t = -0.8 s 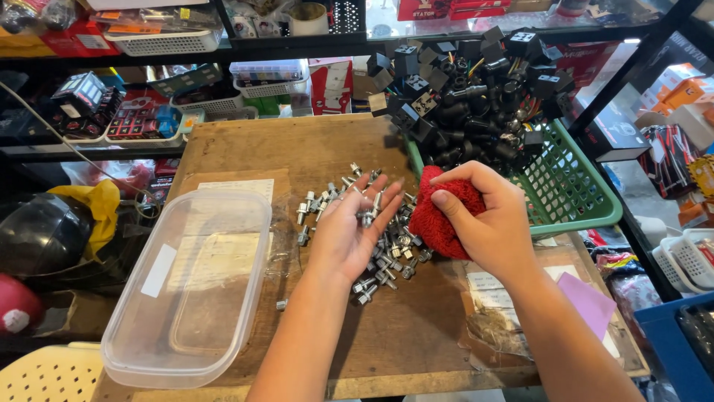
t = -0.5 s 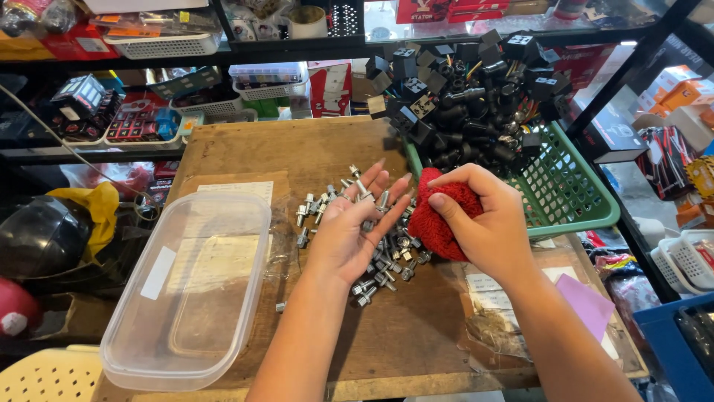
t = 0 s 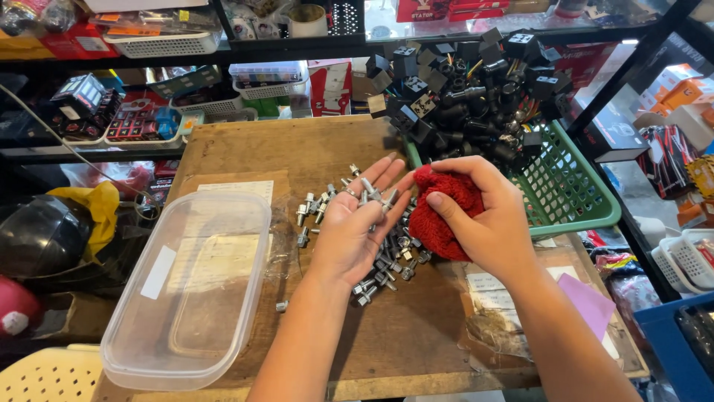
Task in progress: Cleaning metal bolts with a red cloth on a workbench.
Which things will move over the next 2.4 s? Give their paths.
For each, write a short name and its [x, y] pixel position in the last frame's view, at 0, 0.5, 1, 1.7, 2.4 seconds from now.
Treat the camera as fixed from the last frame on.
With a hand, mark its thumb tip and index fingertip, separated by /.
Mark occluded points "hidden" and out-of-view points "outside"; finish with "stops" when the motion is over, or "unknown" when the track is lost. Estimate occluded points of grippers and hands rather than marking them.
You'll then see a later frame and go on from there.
handful of silver bolts: [371, 197] [373, 193] [377, 191] [383, 196] [382, 225]
silver bolt: [389, 200] [397, 202] [398, 207] [404, 206] [418, 193]
left hand: [386, 217]/[387, 160] [392, 215]/[391, 155] [394, 216]/[393, 158] [401, 219]/[403, 161] [392, 201]/[398, 188]
right hand: [430, 191]/[432, 165] [429, 195]/[428, 174] [413, 206]/[421, 195] [419, 213]/[424, 198] [433, 189]/[441, 189]

